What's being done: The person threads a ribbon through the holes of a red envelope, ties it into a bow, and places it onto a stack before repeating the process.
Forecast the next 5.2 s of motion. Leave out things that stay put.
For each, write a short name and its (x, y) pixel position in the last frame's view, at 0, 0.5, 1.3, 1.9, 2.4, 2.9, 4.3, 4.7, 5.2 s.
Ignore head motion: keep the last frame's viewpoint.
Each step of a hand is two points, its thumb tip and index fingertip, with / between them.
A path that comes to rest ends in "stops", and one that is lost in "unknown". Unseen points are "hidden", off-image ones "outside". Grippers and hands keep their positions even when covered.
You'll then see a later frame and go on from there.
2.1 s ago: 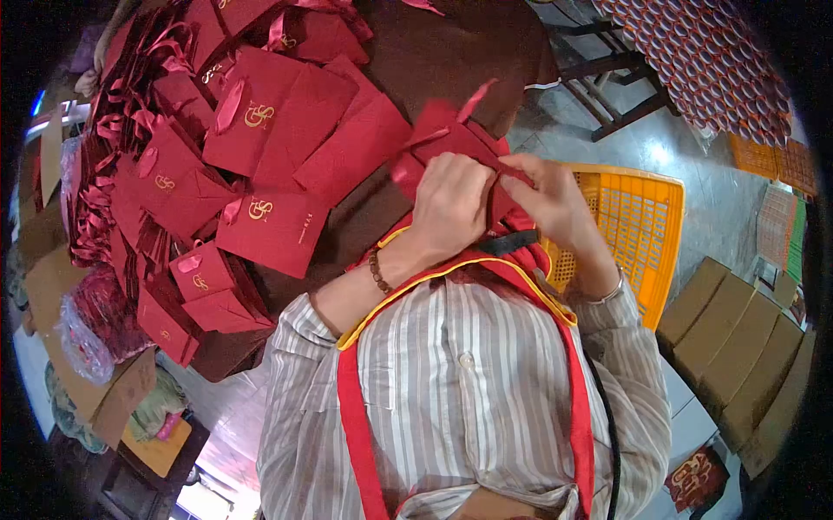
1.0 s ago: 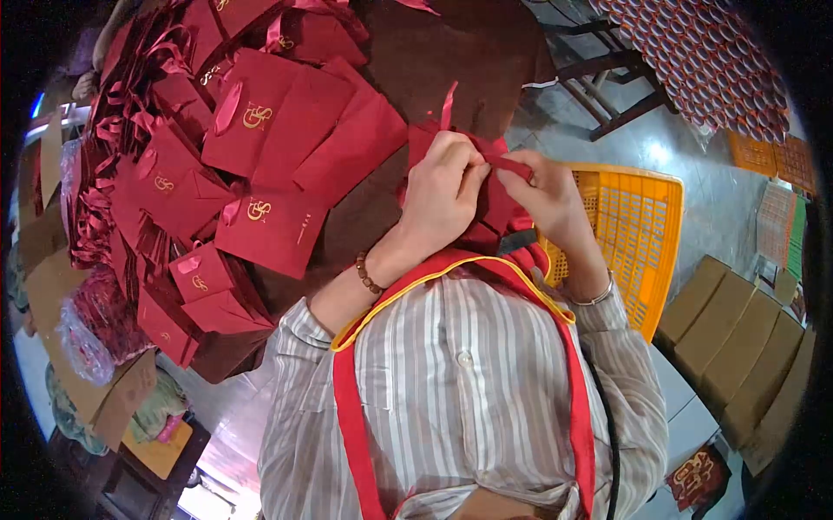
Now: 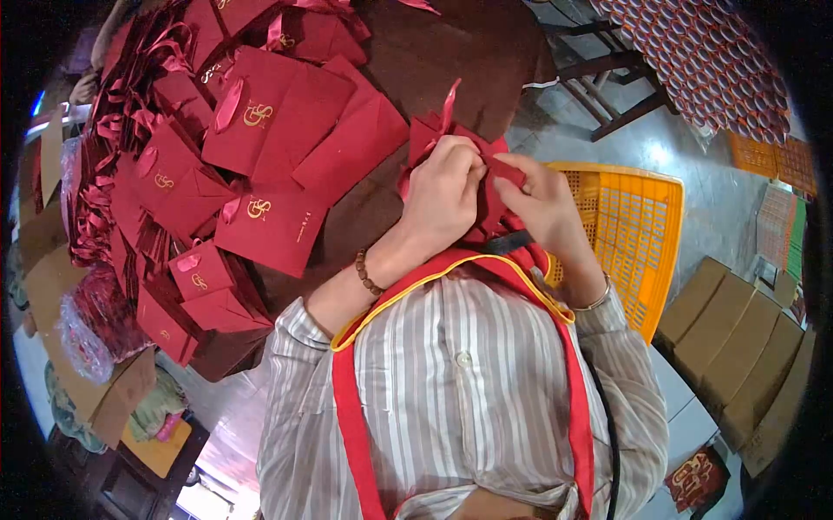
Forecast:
red paper gift bag with gold logo: (484, 179) (475, 163) (479, 171) (477, 163) (484, 189) (492, 199) (489, 185) (480, 189) (466, 186)
red satin ribbon: (446, 117) (446, 118) (458, 124) (461, 122) (460, 119) (454, 137) (525, 163) (486, 169) (460, 129)
left hand: (475, 171)/(474, 163) (475, 178)/(479, 170) (485, 184)/(485, 174) (491, 187)/(490, 177) (477, 184)/(480, 150) (490, 194)/(483, 173) (479, 207)/(483, 153) (455, 179)/(462, 136) (450, 113)/(443, 108)
right hand: (500, 179)/(500, 159) (498, 186)/(498, 162) (506, 193)/(504, 169) (505, 196)/(506, 167) (500, 202)/(500, 169) (528, 181)/(512, 175) (600, 112)/(582, 114) (531, 150)/(513, 112) (516, 169)/(507, 136)

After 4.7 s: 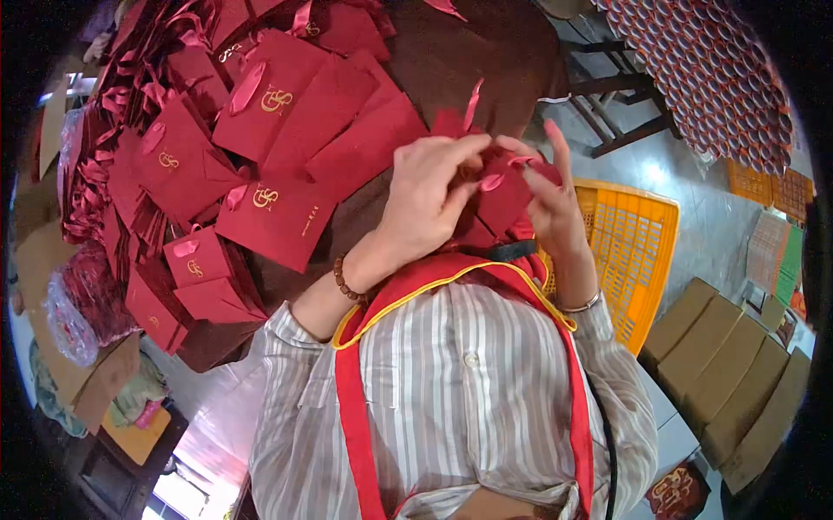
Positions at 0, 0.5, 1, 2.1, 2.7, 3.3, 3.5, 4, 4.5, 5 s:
red paper gift bag with gold logo: (495, 195) (479, 191) (464, 194) (482, 182) (472, 199) (473, 202) (468, 203) (484, 191) (481, 197) (479, 197)
red satin ribbon: (500, 175) (478, 134) (461, 135) (498, 158) (424, 118) (422, 94) (438, 97) (476, 105) stops
red satin ribbon: hidden hidden hidden outside outside outside outside outside outside (370, 98)
left hand: (471, 183)/(484, 142) (470, 118)/(463, 112) (456, 80)/(449, 79) (450, 204)/(430, 119) (418, 167)/(391, 127) (445, 141)/(456, 124) (441, 110)/(452, 98) (456, 28)/(459, 21) outside (245, 81)/(268, 62)
right hand: (547, 163)/(530, 123) (529, 178)/(522, 146) (521, 198)/(511, 175) (537, 202)/(509, 129) (498, 167)/(501, 151) (457, 165)/(464, 141) (454, 162)/(464, 145) (488, 157)/(490, 149) (482, 158)/(488, 163) (475, 157)/(473, 155)

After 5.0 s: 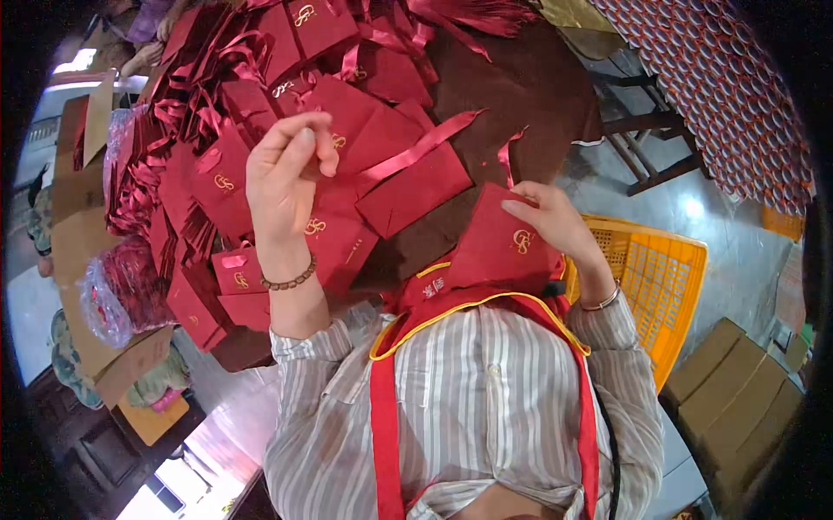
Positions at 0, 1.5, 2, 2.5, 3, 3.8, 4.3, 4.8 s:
red satin ribbon: (410, 156) (452, 138) (443, 157) (445, 162) (450, 162) (451, 156) (453, 154) (454, 148)
left hand: (300, 135)/(320, 118) (481, 189)/(489, 178) (471, 219)/(474, 204) (487, 228)/(482, 220) (492, 223)/(488, 219) (492, 206)/(489, 200) (484, 210)/(482, 205) (487, 193)/(490, 191)
right hand: (506, 205)/(506, 202) (513, 220)/(506, 218) (512, 221)/(507, 221) (512, 225)/(504, 215) (512, 225)/(507, 222) (521, 234)/(510, 224) (512, 222)/(514, 221) (508, 223)/(507, 221)

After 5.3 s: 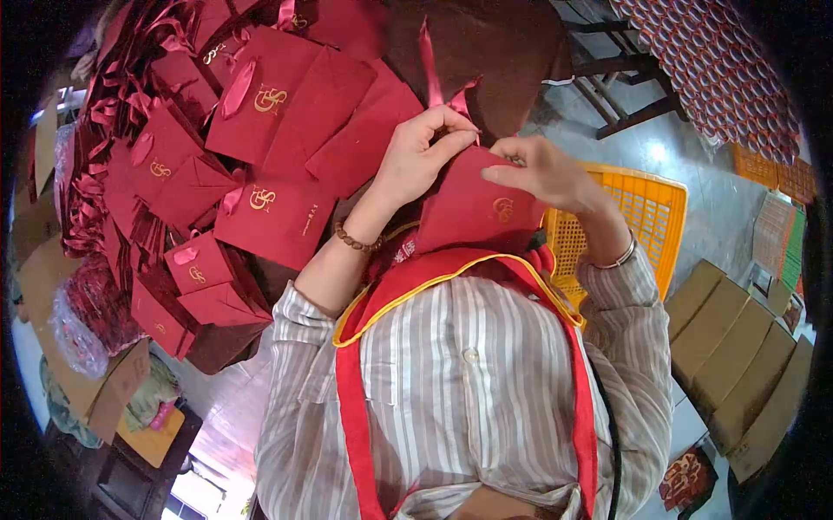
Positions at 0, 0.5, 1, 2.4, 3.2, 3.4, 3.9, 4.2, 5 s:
red paper gift bag with gold logo: (482, 205) (481, 202) (489, 203) (493, 205) (495, 206) (497, 206) (510, 214) (494, 206) (493, 208)
red satin ribbon: (462, 100) (469, 108) (471, 108) (483, 109) (481, 110) stops
red satin ribbon: (432, 81) (439, 82) (434, 106) (440, 99) (435, 107) (434, 108) (426, 128) (435, 113) (436, 118)
left hand: (470, 136)/(469, 133) (456, 138)/(454, 132) (467, 165)/(463, 161) (476, 165)/(473, 160) (476, 169)/(472, 165) (471, 172)/(469, 170) (476, 188)/(483, 178) (466, 169)/(469, 165) (476, 173)/(482, 155)

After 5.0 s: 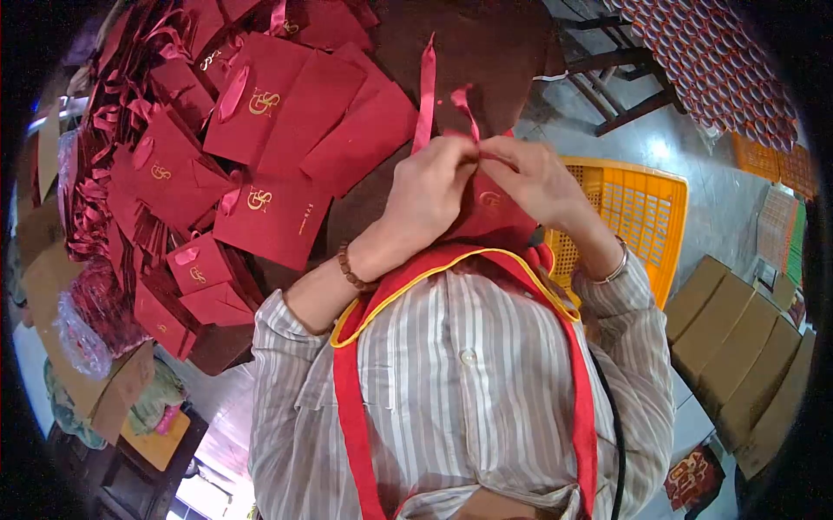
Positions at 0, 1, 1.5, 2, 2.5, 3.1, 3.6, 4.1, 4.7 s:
red paper gift bag with gold logo: (484, 201) (486, 203) (491, 205) (486, 199) (489, 198) (461, 194) (433, 187) (449, 189) (461, 195)
red satin ribbon: (463, 107) (460, 102) (451, 100) (440, 106) (463, 108) (428, 103) (415, 112) (420, 108) (433, 103)
red satin ribbon: (424, 114) (449, 160) (464, 180) (451, 171) (430, 182) (388, 215) (485, 308) (433, 208) (403, 209)
left hand: (466, 167)/(470, 149) (470, 147)/(470, 145) (471, 149)/(468, 151) (452, 141)/(454, 144) (399, 221)/(418, 179) (385, 234)/(403, 221) (484, 300)/(498, 286) (521, 286)/(543, 277) (407, 136)/(424, 128)
right hand: (491, 165)/(483, 152) (496, 161)/(485, 167) (498, 119)/(497, 132) (537, 179)/(539, 155) (537, 183)/(542, 176) (499, 173)/(500, 159) (461, 166)/(463, 151) (485, 175)/(492, 155) (497, 178)/(497, 163)

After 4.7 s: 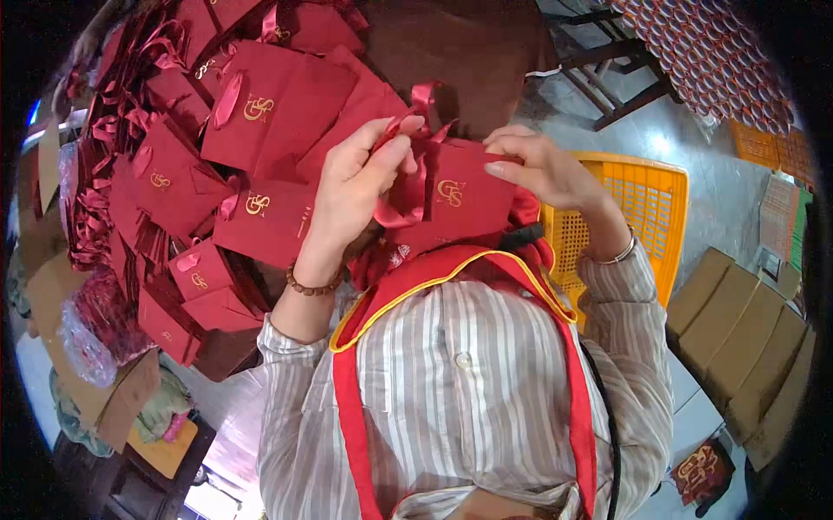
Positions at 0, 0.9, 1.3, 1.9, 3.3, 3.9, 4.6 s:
red paper gift bag with gold logo: (456, 192) (452, 194) (441, 194) (451, 187) (448, 178) stops
red satin ribbon: (424, 101) (411, 102) (403, 105) (416, 102) (421, 99) (432, 99) (424, 101)
red satin ribbon: (397, 208) (440, 177) (410, 181) (411, 157) (417, 157) stops
left hand: (397, 135)/(415, 127) (452, 177)/(457, 163) (417, 179)/(418, 166) (448, 179)/(447, 167) (465, 177)/(466, 174) (472, 182)/(474, 179) (476, 177)/(471, 178)
right hand: (491, 174)/(491, 159) (469, 164)/(466, 154) (460, 166)/(462, 154) (479, 171)/(473, 157) (490, 175)/(476, 152) stops

